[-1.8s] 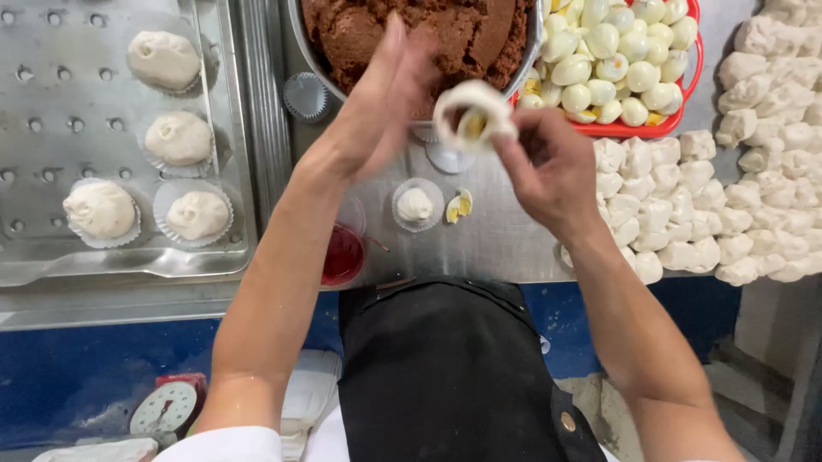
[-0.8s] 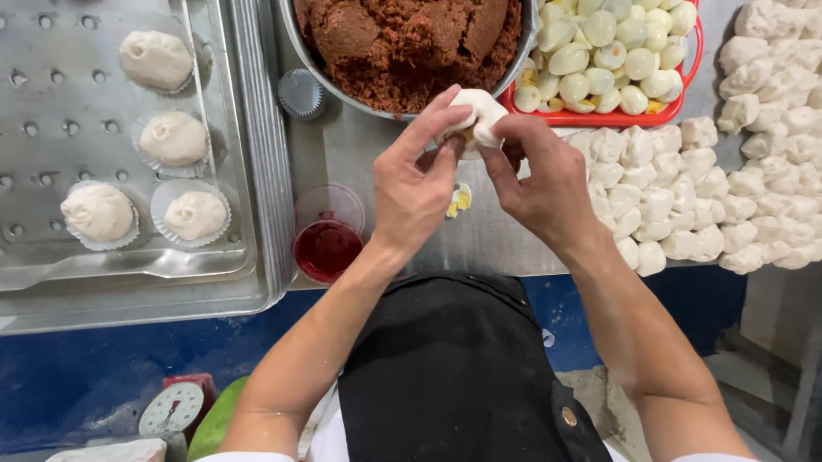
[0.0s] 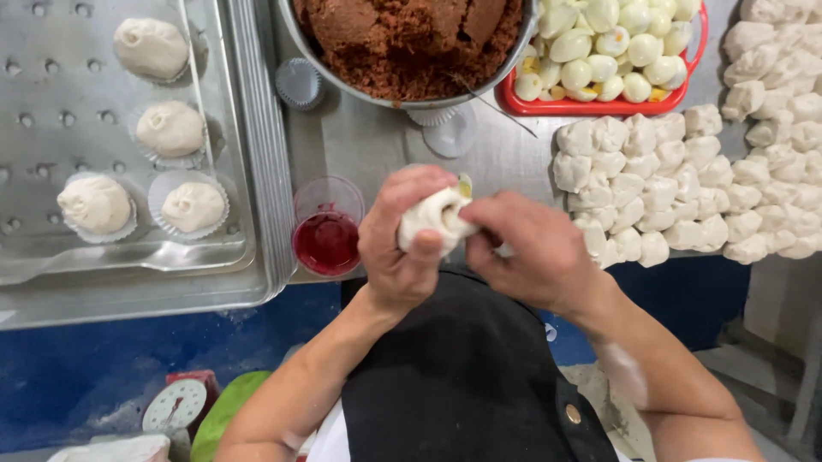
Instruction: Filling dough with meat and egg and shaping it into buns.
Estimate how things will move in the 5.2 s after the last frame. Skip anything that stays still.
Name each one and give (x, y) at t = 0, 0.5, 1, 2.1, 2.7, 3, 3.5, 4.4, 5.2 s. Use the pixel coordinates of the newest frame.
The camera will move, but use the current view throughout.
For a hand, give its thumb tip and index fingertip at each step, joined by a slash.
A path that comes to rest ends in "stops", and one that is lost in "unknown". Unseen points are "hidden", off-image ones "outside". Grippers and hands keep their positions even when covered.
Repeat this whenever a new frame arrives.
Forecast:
white filled bun: (435, 221) (453, 232) (445, 210) (454, 236) (459, 139) (464, 174) (522, 196) (527, 201) (499, 212)
white bun in paper liner: (413, 192) (413, 192) (413, 192) (413, 192) (413, 192) (419, 189) (425, 186) (424, 187) (303, 187)
white paper liner: hidden hidden hidden hidden (448, 142) (450, 179) (512, 198) (520, 203) (495, 218)
left hand: (430, 233)/(441, 182) (433, 214)/(488, 192) (386, 190)/(450, 180) (424, 228)/(420, 203) (420, 166)/(420, 158) (442, 136)/(477, 146) (425, 200)/(425, 178) (430, 209)/(419, 175) (330, 197)/(298, 160)
right hand: (472, 230)/(467, 210) (483, 247)/(481, 220) (477, 225)/(478, 205) (453, 260)/(455, 218) (456, 152)/(465, 121) (461, 194)/(473, 154) (481, 208)/(488, 187) (545, 282)/(549, 274) (487, 224)/(496, 196)

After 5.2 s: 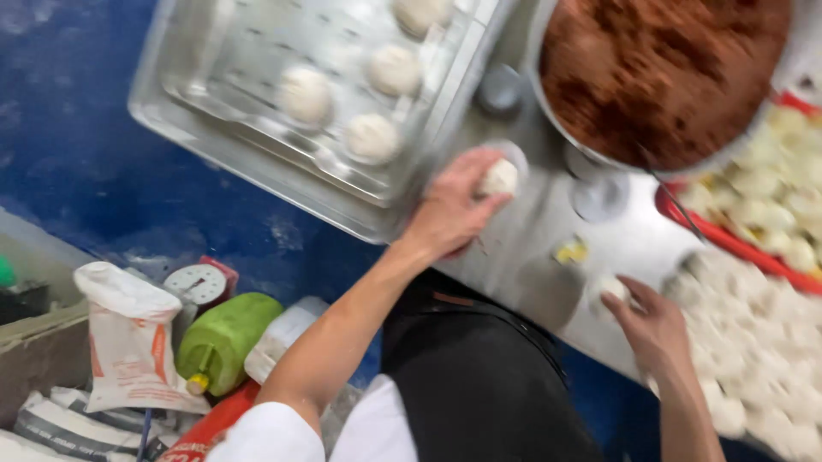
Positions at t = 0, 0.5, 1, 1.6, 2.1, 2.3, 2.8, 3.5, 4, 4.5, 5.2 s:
white filled bun: (611, 294) (335, 21) (321, 20) stops
white bun in paper liner: (498, 177) (250, 62) (224, 56) stops
white dough piece: hidden hidden hidden (640, 313) (642, 308) (642, 304) (637, 285) (580, 223) (542, 138) (562, 134) (624, 101)
metal spoon: (673, 201) (673, 201) (673, 201) (673, 201) (673, 201) (673, 201) (673, 201) (666, 191) (610, 105) (606, 128) (648, 121)
white paper liner: (604, 296) (334, 25) (319, 24) stops
left hand: (507, 197)/(501, 154) (266, 80)/(235, 34) (308, 105)/(296, 68) (499, 185)/(512, 131) (613, 232)/(661, 263) (660, 219)/(736, 252) (645, 248)/(700, 208) (582, 243)/(583, 239) (543, 138)/(549, 128) (564, 133)/(570, 125) (609, 72)/(633, 76)
right hand: (601, 297)/(620, 278) (317, 47)/outside (439, 152)/(454, 113) (636, 315)/(664, 318) (608, 348)/(644, 332) (736, 388)/(747, 363) (634, 252)/(742, 207) (676, 188)/(705, 173) (640, 141)/(633, 114) (632, 138)/(620, 129) (662, 165)/(673, 127)

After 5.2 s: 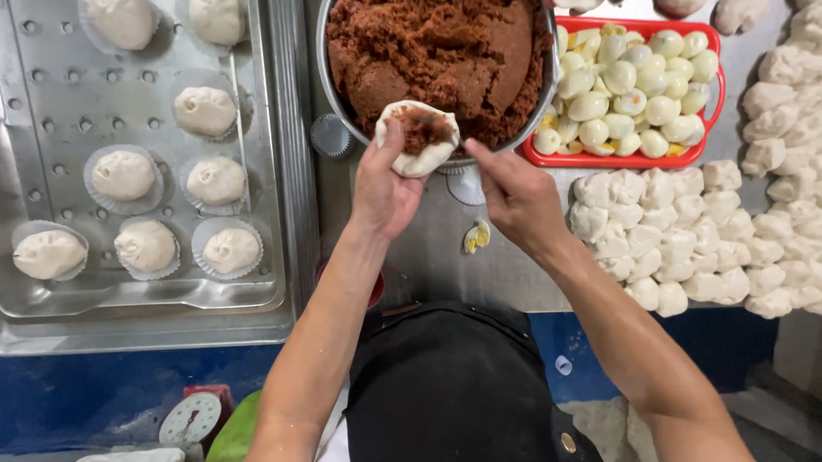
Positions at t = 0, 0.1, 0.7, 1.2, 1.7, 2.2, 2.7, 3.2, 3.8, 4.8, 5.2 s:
white dough piece: (417, 136) (411, 135) (411, 163) (413, 229) (450, 251) (450, 250) (455, 262) (458, 250) (468, 261) (476, 260) (477, 262)
metal spoon: (450, 139) (457, 130) (468, 144) (499, 180) stops
boiled egg piece: (482, 234) (482, 234) (482, 234) (481, 237) (492, 248) (453, 248) (454, 258) (461, 257) (474, 260) stops
left hand: (390, 120)/(416, 108) (399, 122)/(410, 110) (403, 151)/(409, 136) (415, 225)/(415, 207) (445, 235)/(458, 230) (459, 254)/(462, 231) (457, 269)/(464, 235) (460, 271)/(457, 225) (476, 278)/(481, 241) (468, 276)/(467, 228) (474, 287)/(481, 234)
right hand: (478, 174)/(466, 143) (484, 175)/(477, 142) (491, 164)/(479, 154) (487, 238)/(498, 219) (496, 253)/(493, 229) (468, 280)/(467, 258) (497, 262)/(491, 248) (491, 266)/(501, 255) (498, 282)/(498, 268) stops

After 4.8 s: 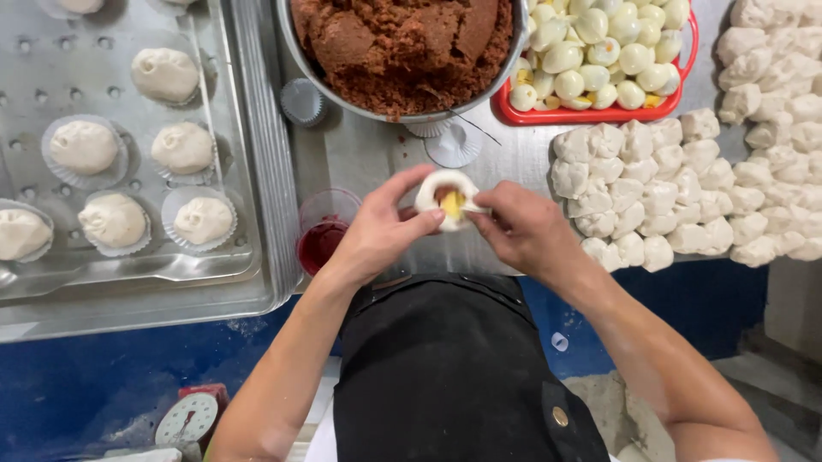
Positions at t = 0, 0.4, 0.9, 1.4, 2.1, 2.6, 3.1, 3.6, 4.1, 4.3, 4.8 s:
white dough piece: (448, 200) (448, 198) (453, 181) (441, 207) (453, 214) (449, 207) (452, 232) (461, 186) (452, 195) (476, 226) (528, 198)
white paper liner: hidden hidden hidden hidden hidden hidden (450, 143) (450, 143) (439, 191) (475, 237) (528, 199)
white fluted paper liner: (452, 142) (452, 142) (452, 142) (452, 142) (452, 142) (452, 142) (452, 142) (452, 142) (440, 173) (472, 177) (514, 148)
thin translucent paper liner: hidden hidden hidden hidden hidden hidden hidden hidden hidden (450, 168) (469, 151)
left hand: (440, 214)/(438, 170) (446, 224)/(450, 170) (442, 193)/(440, 155) (413, 228)/(433, 168) (435, 203)/(472, 176) (428, 201)/(457, 153) (439, 207)/(443, 177) (423, 174)/(413, 158) (411, 168)/(436, 165) (430, 161)/(464, 168) (429, 156)/(427, 157)
right hand: (472, 218)/(477, 203) (465, 218)/(472, 202) (460, 206)/(468, 169) (470, 224)/(462, 202) (469, 226)/(477, 190) (466, 224)/(469, 206) (457, 250)/(459, 238) (456, 197)/(463, 166) (454, 203)/(460, 168) (470, 243)/(475, 206) (512, 216)/(541, 179)

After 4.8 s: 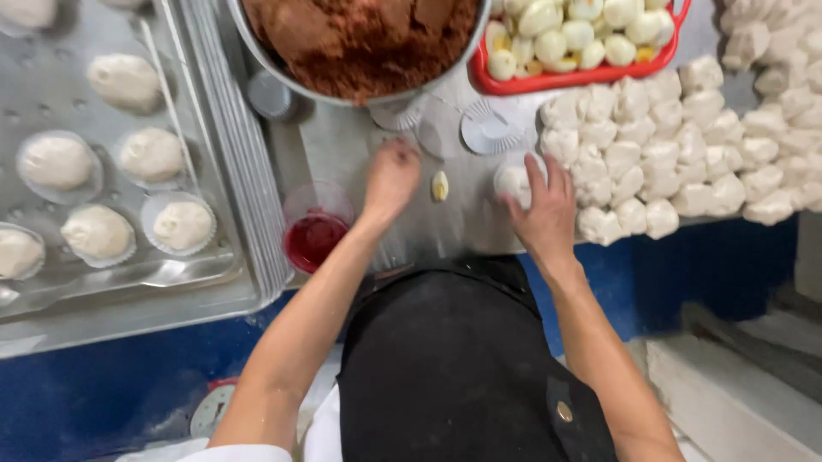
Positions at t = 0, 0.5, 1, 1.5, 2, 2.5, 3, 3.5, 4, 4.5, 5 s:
white dough piece: (598, 226) (598, 226) (598, 226) (603, 221) (605, 229) (606, 227) (581, 215) (455, 167) (358, 228) (377, 230) (414, 218)
left hand: (411, 147)/(411, 147) (377, 159)/(371, 138) (386, 158)/(390, 150) (358, 102)/(364, 97) (382, 134)/(381, 127) (372, 130)/(371, 122) (346, 55)/(343, 49) (358, 119)/(418, 98) (302, 159)/(408, 73) (309, 141)/(399, 72) (423, 222)/(425, 204)
right hand: (501, 202)/(527, 162) (497, 197)/(509, 170) (511, 203)/(522, 178) (574, 216)/(586, 197) (600, 229)/(623, 220) (612, 233)/(627, 228) (589, 222)/(603, 215) (447, 241)/(471, 207) (335, 226)/(375, 121) (407, 231)/(404, 132) (439, 192)/(450, 180)

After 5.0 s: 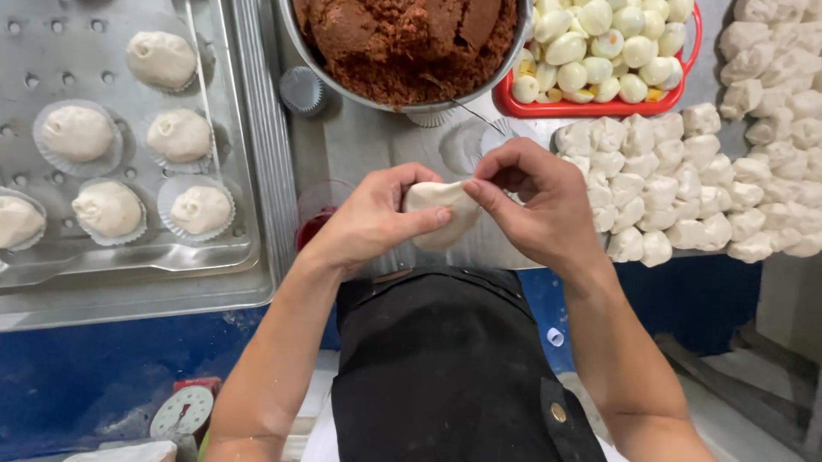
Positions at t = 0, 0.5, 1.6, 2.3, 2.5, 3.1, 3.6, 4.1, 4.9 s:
white dough piece: (441, 212) (428, 189) (396, 169) (362, 118) (357, 129) (380, 107) (371, 58) (358, 106) (353, 105)
metal spoon: (479, 117) (479, 117) (479, 117) (413, 74) (411, 75) (430, 71) (429, 8) (417, 75) (412, 59)
left hand: (450, 217)/(449, 199) (428, 198)/(428, 164) (409, 180)/(409, 158) (346, 104)/(364, 97) (343, 116)/(359, 107) (363, 95)/(381, 86) (349, 46)/(366, 38) (346, 93)/(356, 86) (345, 98)/(349, 87)
right hand: (470, 188)/(482, 177) (455, 195)/(461, 173) (422, 174)/(418, 152) (445, 102)/(430, 87) (440, 92)/(424, 86) (459, 78)/(443, 73) (467, 63)/(449, 35) (449, 115)/(436, 84) (446, 78)/(428, 67)

